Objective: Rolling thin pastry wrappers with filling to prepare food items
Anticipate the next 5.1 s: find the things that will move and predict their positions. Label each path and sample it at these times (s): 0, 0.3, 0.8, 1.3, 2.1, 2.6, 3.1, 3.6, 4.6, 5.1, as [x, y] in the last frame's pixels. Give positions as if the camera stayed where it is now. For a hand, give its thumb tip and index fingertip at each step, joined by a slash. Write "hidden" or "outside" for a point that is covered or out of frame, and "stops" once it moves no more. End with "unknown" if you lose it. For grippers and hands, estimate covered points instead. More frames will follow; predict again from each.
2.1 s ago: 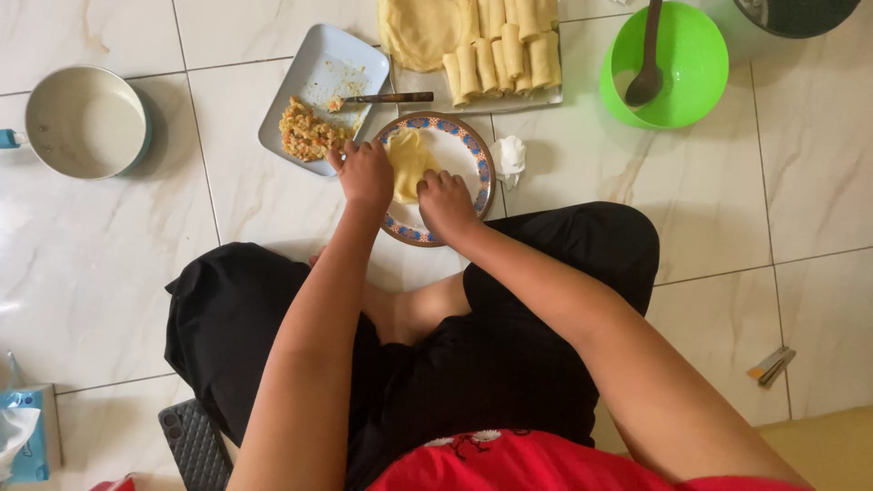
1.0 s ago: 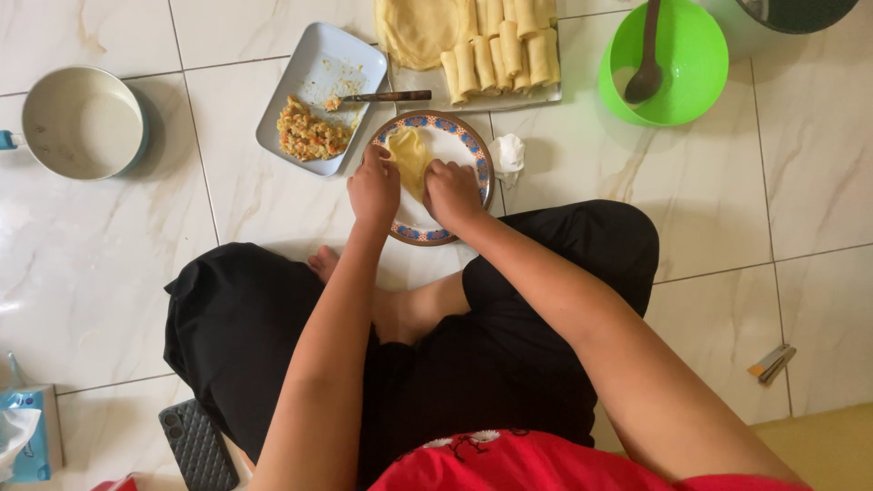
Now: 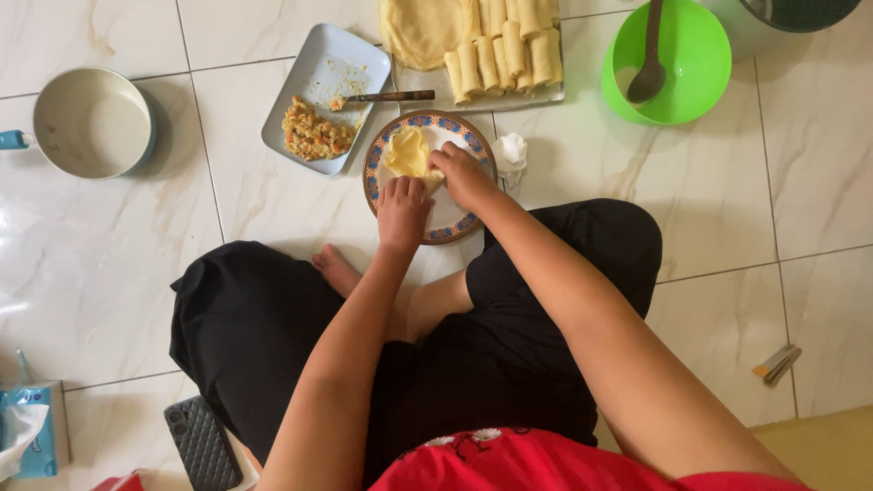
left hand: [430, 206]/[419, 189] [423, 186]/[415, 183] [418, 197]/[408, 178] [412, 186]/[398, 175] [423, 206]/[413, 194] [423, 203]/[413, 180] [417, 191]/[419, 177] [423, 202]/[427, 199] [430, 207]/[432, 197] [428, 199]/[431, 194]
right hand: [446, 178]/[432, 169] [439, 172]/[430, 167] [436, 179]/[431, 173] [436, 180]/[431, 175] [435, 177]/[434, 177] [432, 181]/[429, 175] [437, 184]/[435, 177] [443, 189]/[439, 190] [448, 188]/[442, 192] [446, 178]/[436, 183]

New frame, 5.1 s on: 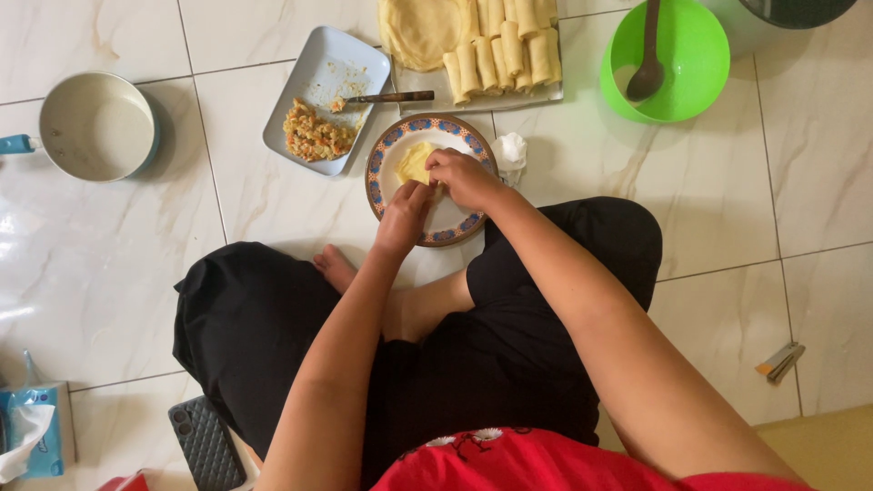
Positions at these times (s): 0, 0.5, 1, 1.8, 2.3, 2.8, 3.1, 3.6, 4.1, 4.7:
left hand: [429, 200]/[432, 195] [425, 197]/[425, 190] [423, 191]/[422, 195] [418, 193]/[418, 196] [421, 203]/[416, 202] [420, 199]/[414, 190] [421, 199]/[415, 190] [421, 200]/[419, 192] [420, 198]/[418, 188] [411, 187]/[413, 186]
right hand: [447, 179]/[437, 184] [444, 187]/[431, 180] [437, 179]/[432, 184] [437, 178]/[442, 174] [448, 182]/[439, 176] [441, 176]/[438, 175] [437, 176]/[433, 175] [438, 178]/[433, 179] [438, 174]/[432, 177] [430, 164]/[424, 172]

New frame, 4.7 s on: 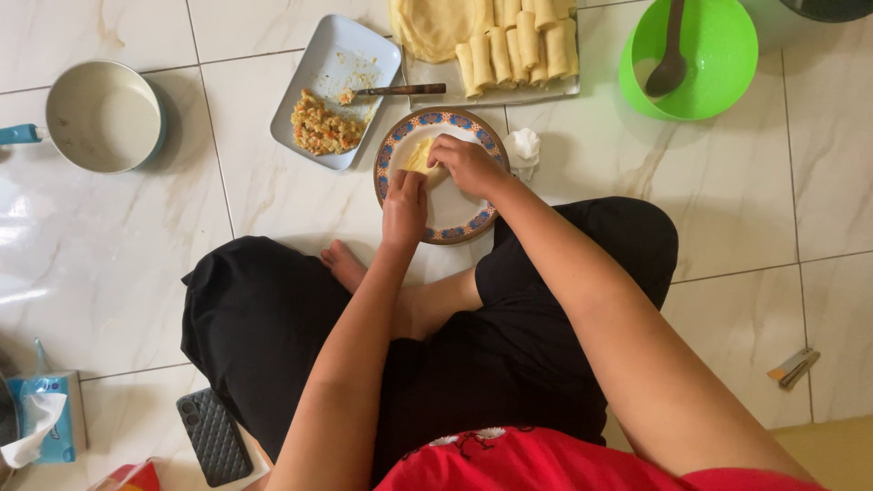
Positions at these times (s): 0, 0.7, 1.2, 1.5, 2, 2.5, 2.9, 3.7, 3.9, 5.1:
left hand: [420, 184]/[422, 182] [418, 178]/[422, 174] [420, 178]/[419, 175] [413, 171]/[413, 171] [407, 162]/[404, 161] [409, 170]/[409, 166] [412, 162]/[415, 157] [421, 170]/[415, 158] [425, 168]/[415, 168] [413, 144]/[408, 137]
right hand: [440, 160]/[434, 168] [435, 154]/[437, 153] [444, 163]/[442, 156] [437, 155]/[434, 144] [426, 158]/[423, 150] [434, 159]/[432, 154] [448, 160]/[435, 147] [447, 156]/[437, 142] [449, 163]/[455, 157] [427, 154]/[426, 129]

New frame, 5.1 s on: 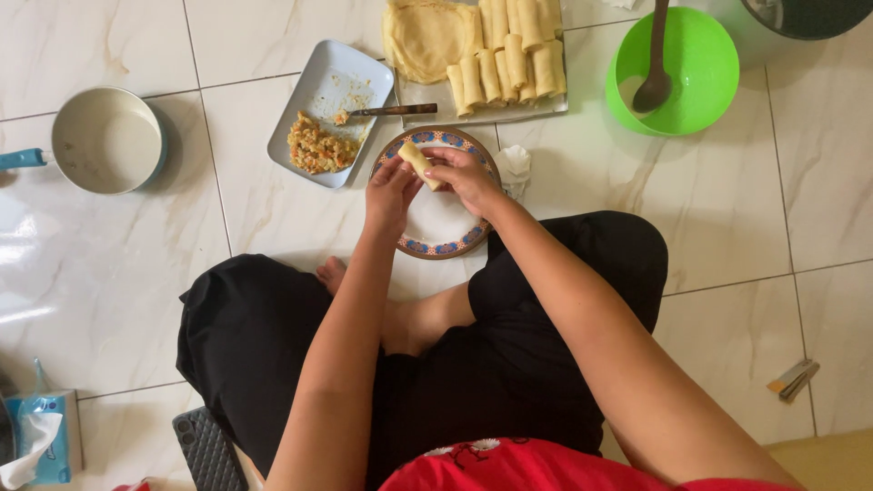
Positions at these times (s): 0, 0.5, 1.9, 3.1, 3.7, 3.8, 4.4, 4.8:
yellow pastry wrapper rolled around filling: [420, 165] [421, 163] [485, 48] [472, 65] stops
thin yellow pastry wrapper: [428, 40] [428, 40] [428, 40] [422, 34] [425, 30] [425, 29] [424, 34] outside
left hand: [407, 163]/[403, 156] [415, 163]/[409, 155] [475, 66]/[471, 49] [418, 84]/[423, 71] [416, 76]/[421, 75] [416, 75]/[423, 74] [410, 57]/[411, 44] [396, 4]/outside
right hand: [421, 172]/[420, 149] [420, 184]/[420, 149] [480, 81]/[493, 64] [450, 88]/[450, 80] [449, 76]/[441, 66] [447, 72]/[439, 64] [433, 28]/[436, 32] outside

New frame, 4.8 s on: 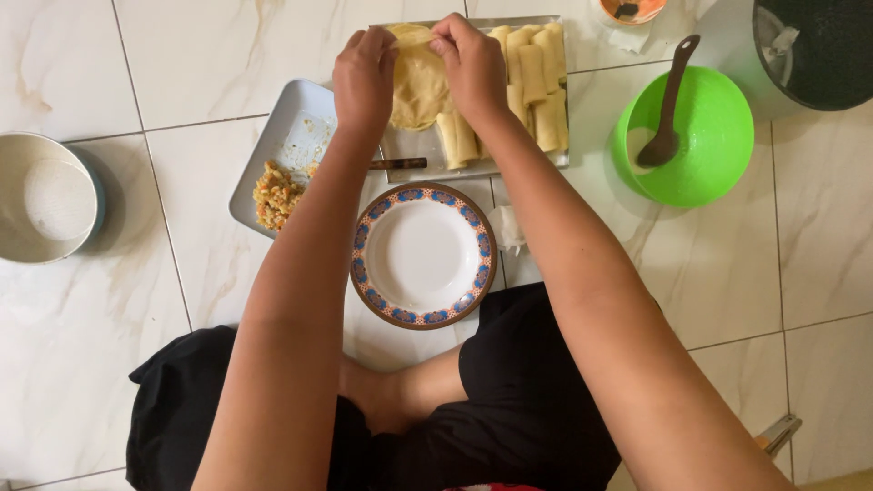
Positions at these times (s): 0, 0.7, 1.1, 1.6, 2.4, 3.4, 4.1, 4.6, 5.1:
thin yellow pastry wrapper: [415, 41] [437, 139] [415, 212] [410, 227] [411, 231] [412, 225] [417, 217] [416, 185] [442, 227]
thin yellow pastry wrapper: hidden hidden hidden hidden hidden hidden hidden [381, 190] [358, 199]
left hand: [384, 53]/[390, 49] [409, 138]/[420, 125] [407, 208]/[418, 206] [392, 229]/[405, 228] [414, 243]/[401, 242] [394, 230]/[401, 234] [396, 237]/[389, 222] [340, 222]/[355, 207] [337, 223]/[350, 199]
right hand: [433, 41]/[437, 44] [424, 112]/[422, 114] [433, 208]/[413, 203] [408, 239]/[410, 227] [412, 233]/[413, 228] [415, 230]/[413, 217] [430, 206]/[430, 205] [477, 171]/[469, 170] [440, 218]/[438, 220]

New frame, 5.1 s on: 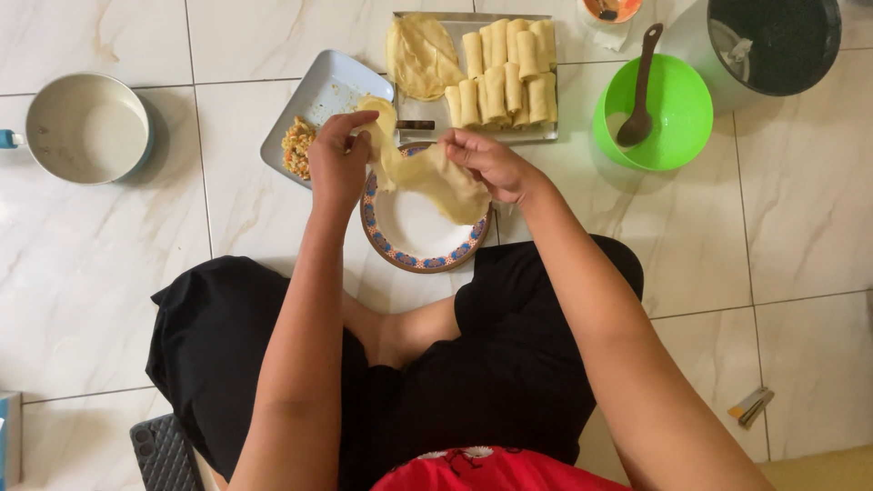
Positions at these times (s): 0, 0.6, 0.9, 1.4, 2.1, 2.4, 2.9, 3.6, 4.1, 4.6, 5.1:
thin yellow pastry wrapper: [446, 183] [422, 210] stops
thin yellow pastry wrapper: [378, 134] [417, 146] [425, 153] [440, 69] stops
metal spoon with dark wooden handle: [398, 125] [398, 125] [398, 125] [398, 125] [387, 120] [392, 122] [387, 143] [380, 153] stops
left hand: [361, 138]/[374, 116] [391, 143]/[398, 116] [396, 153]/[394, 132] [399, 80]/[387, 67] [385, 173]/[372, 149] [389, 169]/[371, 147] [380, 187]/[365, 162] [341, 201]/[337, 192] [346, 199]/[342, 197] stops
right hand: [446, 149]/[445, 153] [440, 122]/[418, 140] [441, 145]/[446, 141] [479, 66]/[488, 53] [408, 135]/[409, 124] [408, 133]/[409, 126] [406, 150]/[400, 136] [407, 155]/[401, 147] [405, 152]/[397, 146] [403, 156]/[399, 156] [396, 150]/[392, 148]

